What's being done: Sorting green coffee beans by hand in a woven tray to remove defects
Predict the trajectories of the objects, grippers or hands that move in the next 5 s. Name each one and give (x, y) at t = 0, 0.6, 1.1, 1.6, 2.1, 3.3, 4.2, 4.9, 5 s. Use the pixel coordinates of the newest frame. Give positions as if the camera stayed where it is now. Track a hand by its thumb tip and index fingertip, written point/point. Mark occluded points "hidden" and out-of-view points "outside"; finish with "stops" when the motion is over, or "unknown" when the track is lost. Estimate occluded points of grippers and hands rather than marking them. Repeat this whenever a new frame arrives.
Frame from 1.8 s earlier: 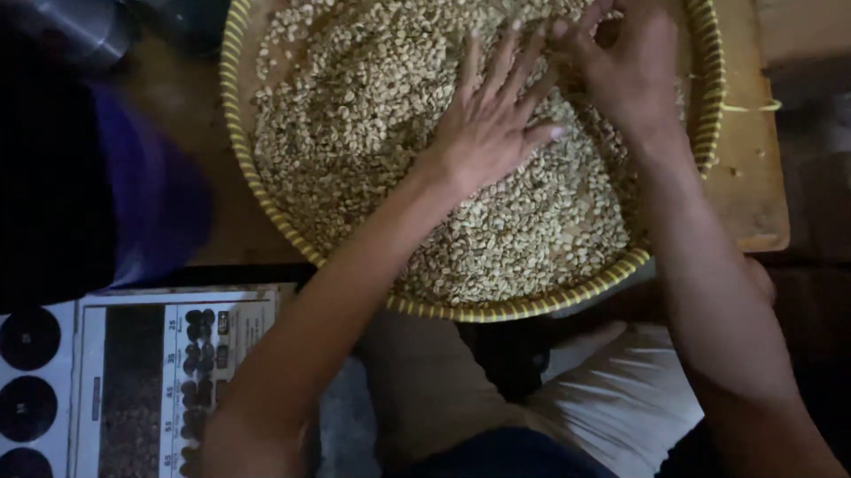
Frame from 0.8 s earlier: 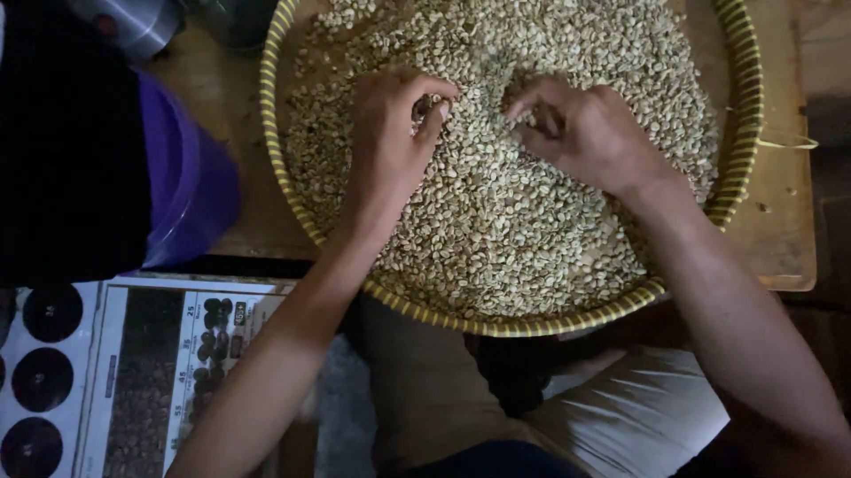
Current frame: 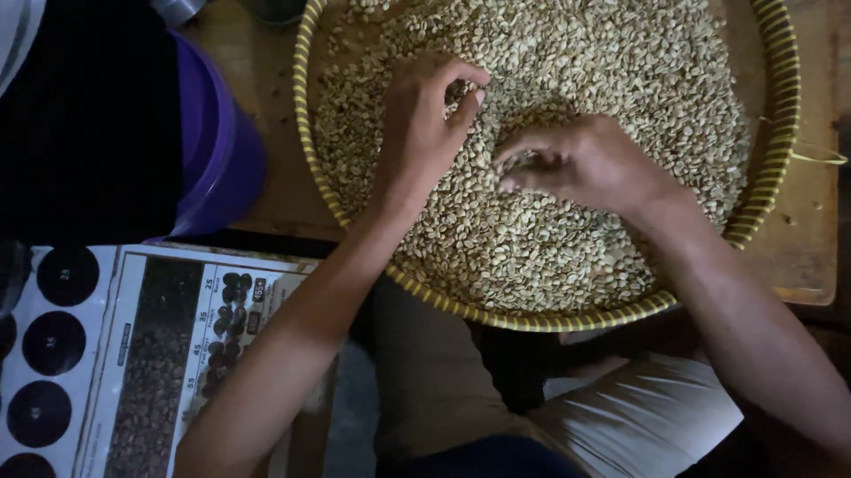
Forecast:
left hand: (477, 98)/(480, 84) (480, 104)/(485, 91) (482, 103)/(485, 91) (485, 106)/(486, 95) (486, 109)/(488, 99) (490, 113)/(489, 98) stops
right hand: (510, 192)/(501, 166) (547, 166)/(524, 163) (528, 198)/(514, 187) (531, 194)/(519, 187) (553, 166)/(537, 163) (553, 190)/(540, 181) (558, 190)/(547, 180) (577, 150)/(560, 160) (585, 140)/(565, 148)

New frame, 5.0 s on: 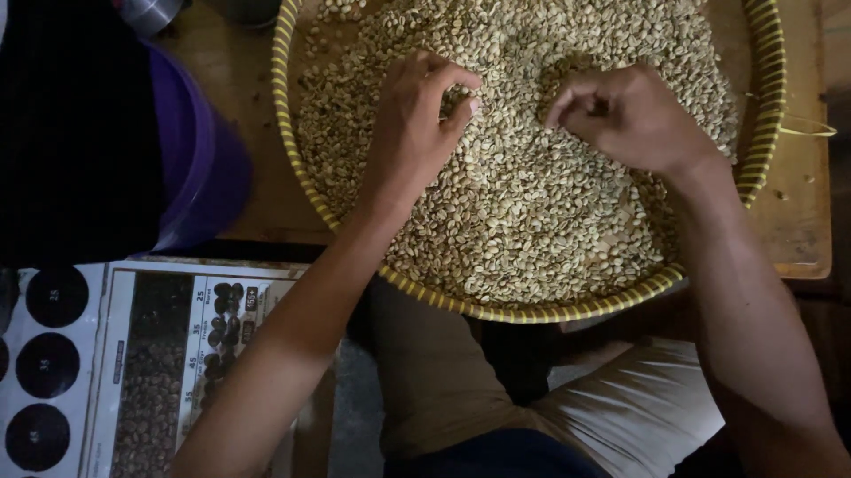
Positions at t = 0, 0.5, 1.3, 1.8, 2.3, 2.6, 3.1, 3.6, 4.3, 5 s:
left hand: (473, 103)/(469, 85) (473, 102)/(471, 85) (507, 141)/(506, 138) (518, 159)/(509, 155) (532, 187)/(529, 186) (527, 149)/(516, 150) (532, 139)/(521, 119) (558, 222)/(557, 222) (559, 232)/(559, 227) (551, 146)/(548, 143)
right hand: (567, 120)/(547, 130) (560, 148)/(545, 136) (573, 156)/(564, 135) (570, 147)/(558, 135) (562, 145)/(553, 135) (564, 137)/(550, 126) (554, 136)/(540, 142) (595, 74)/(592, 123) (578, 82)/(599, 127) (573, 102)/(586, 140)

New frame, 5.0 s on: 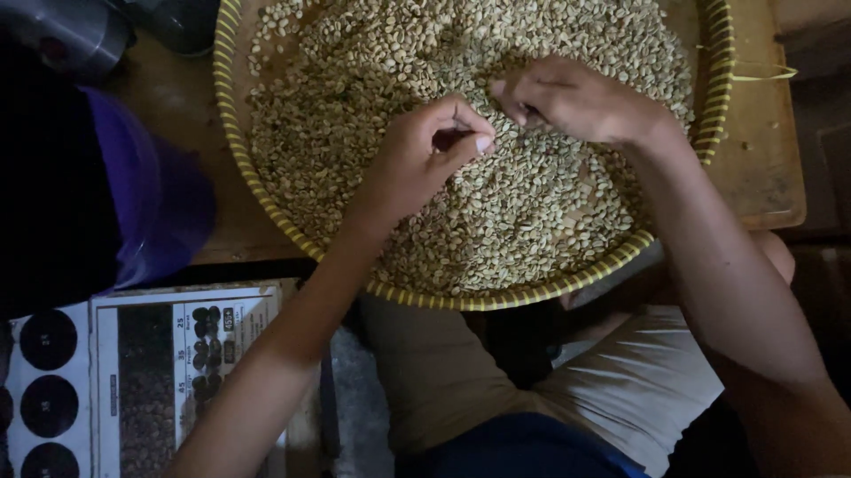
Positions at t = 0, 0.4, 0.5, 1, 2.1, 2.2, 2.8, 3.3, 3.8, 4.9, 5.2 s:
small handful of green coffee beans: hidden (535, 129) (536, 132) (555, 110) hidden hidden (535, 126) (548, 103) hidden hidden hidden
left hand: (487, 140)/(486, 137) (498, 153)/(488, 126) (496, 152)/(487, 126) (524, 207)/(530, 208) (523, 208)/(518, 205) (525, 215)/(520, 209) (483, 132)/(476, 121) (514, 153)/(490, 122) (466, 133)/(493, 114) (464, 144)/(497, 120) (459, 137)/(478, 126)
right hand: (510, 91)/(531, 127) (510, 110)/(514, 145) (507, 119)/(515, 155) (516, 76)/(491, 87) (518, 99)/(486, 104) (512, 96)/(486, 105) (496, 98)/(500, 142) (522, 84)/(520, 108) (527, 50)/(511, 71) (557, 146)/(532, 150) (574, 122)/(551, 121)

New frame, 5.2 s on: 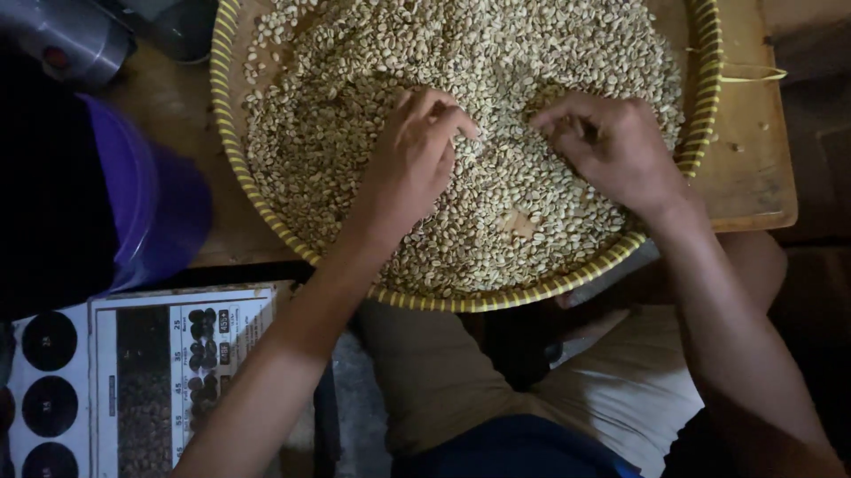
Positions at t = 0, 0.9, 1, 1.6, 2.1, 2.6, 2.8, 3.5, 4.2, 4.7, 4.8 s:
left hand: (447, 143)/(465, 132) (490, 157)/(491, 152) (491, 161)/(496, 149) (482, 158)/(485, 149) (479, 120)/(476, 115) (512, 183)/(521, 175) (478, 142)/(498, 130) (481, 166)/(501, 152) stops
right hand: (559, 128)/(537, 127) (560, 131)/(537, 129) (563, 131)/(537, 129) (558, 134)/(537, 128) (496, 137)/(497, 129) outside/(570, 56) (555, 1)/(544, 42) (554, 141)/(545, 131) (561, 160)/(541, 152) (565, 155)/(548, 152) (564, 163)/(546, 156)

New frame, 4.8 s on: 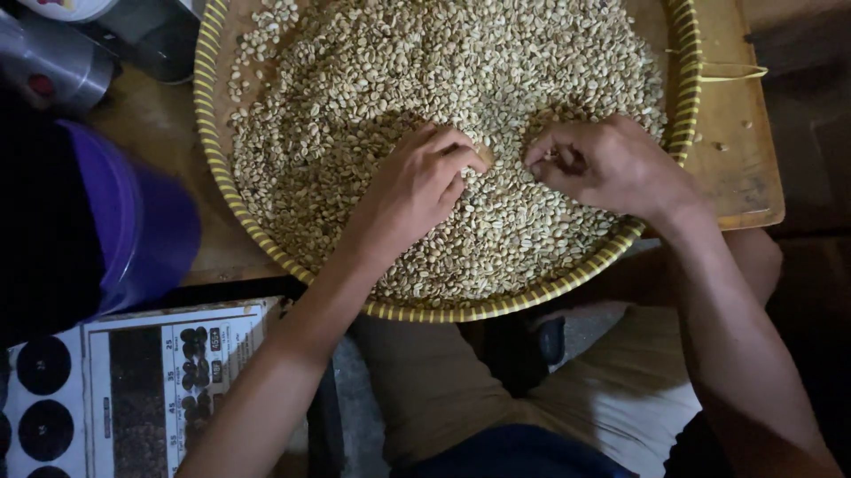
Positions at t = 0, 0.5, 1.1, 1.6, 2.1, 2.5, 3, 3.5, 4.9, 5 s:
left hand: (460, 178)/(478, 165) (456, 173)/(474, 172) (451, 159)/(465, 156) (431, 134)/(437, 129) (434, 139)/(439, 134) (435, 142)/(440, 136) (438, 145)/(443, 136) (421, 128)/(424, 122) (316, 107)/(300, 81) (343, 104)/(320, 76)
right hand: (545, 171)/(528, 164) (533, 184)/(533, 163) (537, 170)/(536, 157) (526, 154)/(533, 146) (548, 151)/(536, 144) (547, 154)/(538, 152) (542, 158)/(532, 149) (535, 161)/(528, 151) (526, 149)/(524, 151) (543, 137)/(538, 139)

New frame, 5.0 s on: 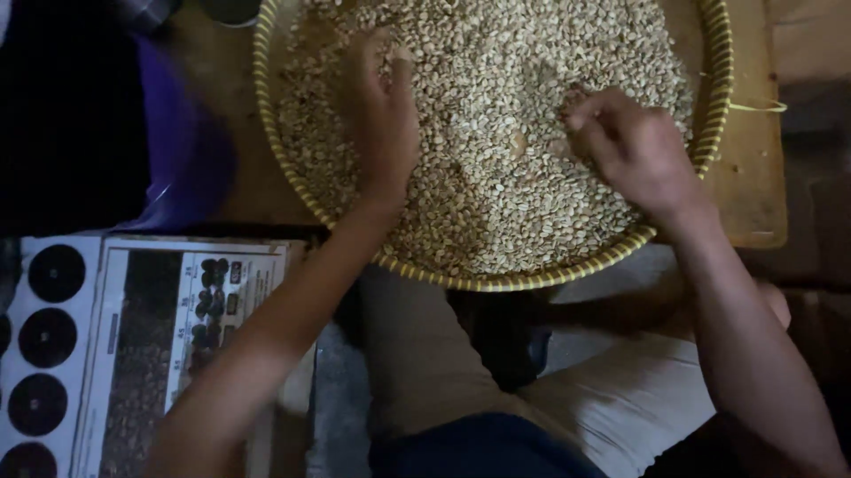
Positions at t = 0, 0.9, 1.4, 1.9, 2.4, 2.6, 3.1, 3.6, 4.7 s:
left hand: (407, 58)/(388, 29) (545, 31)/outside (495, 55)/(522, 12) (486, 105)/(497, 88) (493, 125)/(506, 106) (505, 135)/(521, 128) (482, 115)/(502, 109) (416, 43)/(442, 32) (445, 66)/(453, 53)
right hand: (585, 121)/(580, 122) (680, 63)/(662, 104) (604, 40)/(623, 67) (539, 153)/(528, 138) (554, 121)/(542, 121) (586, 75)/(585, 115) (563, 93)/(575, 104) (471, 145)/(460, 107) (491, 166)/(482, 142)

